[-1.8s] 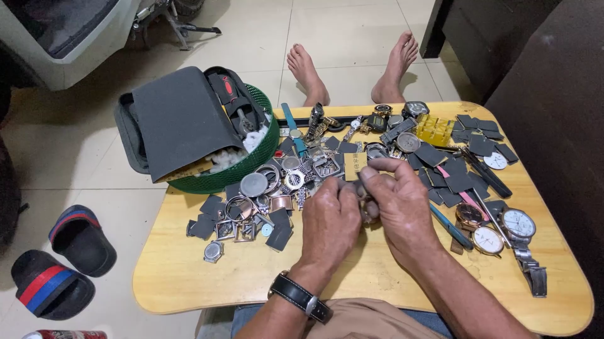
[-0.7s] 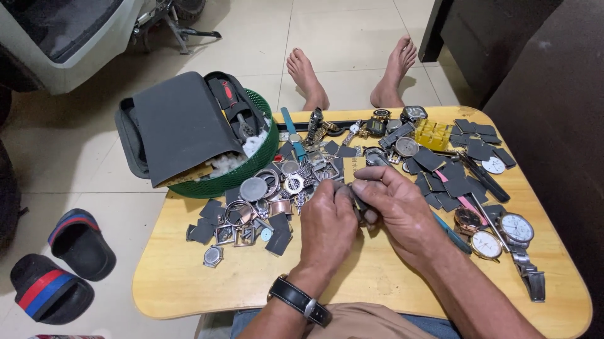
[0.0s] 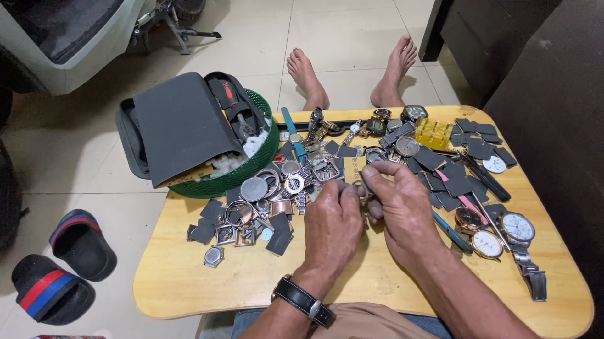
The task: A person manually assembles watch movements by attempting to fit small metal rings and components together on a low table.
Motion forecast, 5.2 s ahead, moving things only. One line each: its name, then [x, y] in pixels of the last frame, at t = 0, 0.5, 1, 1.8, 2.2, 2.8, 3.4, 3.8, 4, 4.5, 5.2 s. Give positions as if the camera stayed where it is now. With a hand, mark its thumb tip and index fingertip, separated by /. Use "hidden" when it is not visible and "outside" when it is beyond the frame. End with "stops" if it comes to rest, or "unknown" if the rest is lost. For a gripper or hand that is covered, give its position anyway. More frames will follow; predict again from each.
small dark sandpaper piece: [364, 182] [360, 195] [362, 195] [362, 185] [361, 189] [359, 197] [359, 199] [362, 194] [358, 201] [366, 185] [361, 196]
left hand: [346, 189]/[355, 192] [344, 189]/[351, 192] [343, 191]/[344, 174] [353, 198]/[347, 172] [348, 198]/[358, 185] [342, 194]/[352, 182] [337, 190]/[348, 187] [340, 189]/[350, 190] [336, 188]/[347, 190] [345, 190]/[356, 195] [338, 190]/[347, 193]
right hand: [370, 169]/[372, 165] [360, 180]/[368, 171] [361, 177]/[367, 172] [364, 177]/[369, 172] [362, 178]/[369, 170] [358, 181]/[364, 170] [357, 185]/[363, 170] [362, 180]/[367, 170] [357, 188]/[364, 171] [370, 172]/[374, 165] [360, 181]/[366, 171]

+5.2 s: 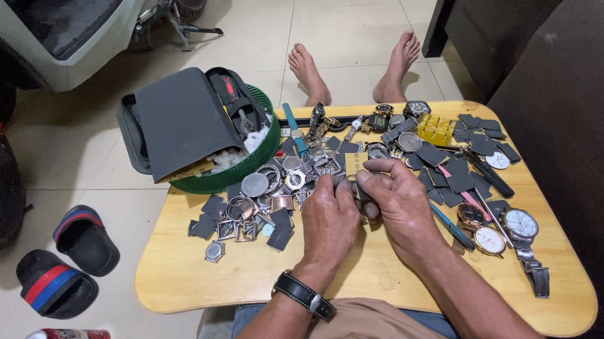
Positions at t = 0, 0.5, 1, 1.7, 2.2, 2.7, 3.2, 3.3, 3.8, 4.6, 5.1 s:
small dark sandpaper piece: [363, 190] [363, 184] [364, 190] [367, 177] [363, 181] [364, 186] [368, 186] [365, 187] [361, 196] [363, 186] [372, 187]
left hand: [340, 184]/[349, 187] [349, 190]/[357, 192] [344, 185]/[351, 190] [355, 188]/[354, 196] [356, 190]/[356, 191] [349, 182]/[351, 185] [357, 190]/[361, 192] [353, 192]/[358, 194] [347, 189]/[351, 190] [349, 188]/[359, 193] [355, 197]/[355, 187]
right hand: [363, 175]/[369, 164] [366, 174]/[373, 167] [363, 175]/[371, 165] [368, 170]/[370, 164] [363, 173]/[364, 168] [363, 174]/[368, 163] [366, 174]/[368, 172] [365, 181]/[366, 177] [364, 189]/[367, 172] [365, 178]/[371, 169] [373, 181]/[373, 168]

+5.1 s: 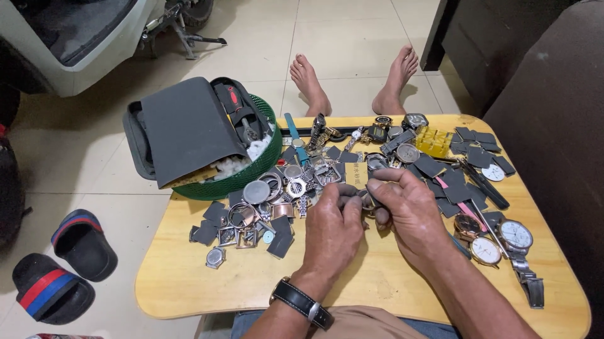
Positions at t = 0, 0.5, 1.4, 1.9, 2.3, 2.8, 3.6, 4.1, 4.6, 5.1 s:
small dark sandpaper piece: [373, 193] [368, 196] [363, 203] [363, 192] [363, 205] [365, 193] [364, 198] [366, 204] [369, 188] [365, 192]
left hand: [356, 202]/[356, 193] [355, 203]/[351, 190] [344, 196]/[339, 181] [348, 198]/[343, 180] [340, 196]/[345, 184] [347, 199]/[357, 192] [348, 195]/[357, 192] [347, 194]/[355, 194] [361, 196]/[362, 199] [356, 198]/[363, 196]
right hand: [374, 187]/[374, 174] [368, 189]/[372, 177] [359, 190]/[368, 177] [367, 181]/[373, 173] [361, 191]/[369, 174] [370, 181]/[374, 172] [365, 186]/[370, 173] [365, 194]/[366, 176] [367, 180]/[369, 174] [365, 186]/[370, 178]

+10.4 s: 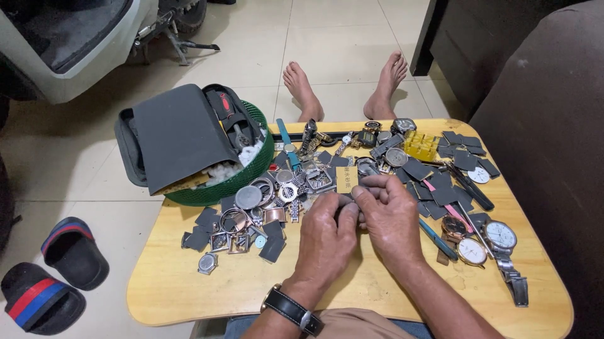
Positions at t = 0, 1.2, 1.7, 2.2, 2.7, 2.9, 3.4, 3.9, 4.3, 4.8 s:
left hand: [353, 209]/[354, 214] [353, 209]/[359, 211] [348, 206]/[351, 210] [349, 206]/[353, 210] [353, 210]/[356, 217] [352, 211]/[355, 221] [348, 209]/[352, 218] [347, 202]/[353, 210] [340, 208]/[350, 219] [339, 211]/[351, 215]
right hand: [356, 194]/[361, 183] [358, 191]/[359, 181] [351, 190]/[352, 184] [351, 187]/[351, 185] [354, 184]/[353, 185] [355, 186]/[355, 188] [353, 188]/[354, 187] [368, 178]/[365, 176] [348, 192]/[348, 192] [353, 189]/[353, 187]

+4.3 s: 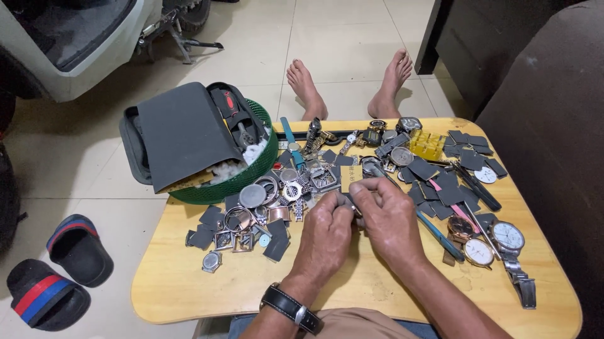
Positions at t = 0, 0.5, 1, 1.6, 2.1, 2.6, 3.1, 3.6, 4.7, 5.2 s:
small dark sandpaper piece: [352, 199] [357, 196] [358, 197] [361, 196] [361, 196] [365, 197] [360, 195] stops
left hand: [345, 208]/[354, 219] [344, 211]/[355, 215] [357, 210]/[359, 221] [355, 210]/[359, 218] [357, 210]/[359, 218] [347, 203]/[359, 209] [350, 205]/[360, 213] [346, 205]/[360, 209] [350, 211]/[346, 189] [351, 209]/[346, 189]
right hand: [353, 192]/[353, 191] [358, 188]/[358, 187] [362, 186]/[361, 188] [364, 183]/[366, 183] [367, 184]/[368, 182] [371, 184]/[370, 180] [364, 183]/[361, 176] [359, 187]/[354, 181] [360, 188]/[360, 183] [363, 188]/[363, 182]

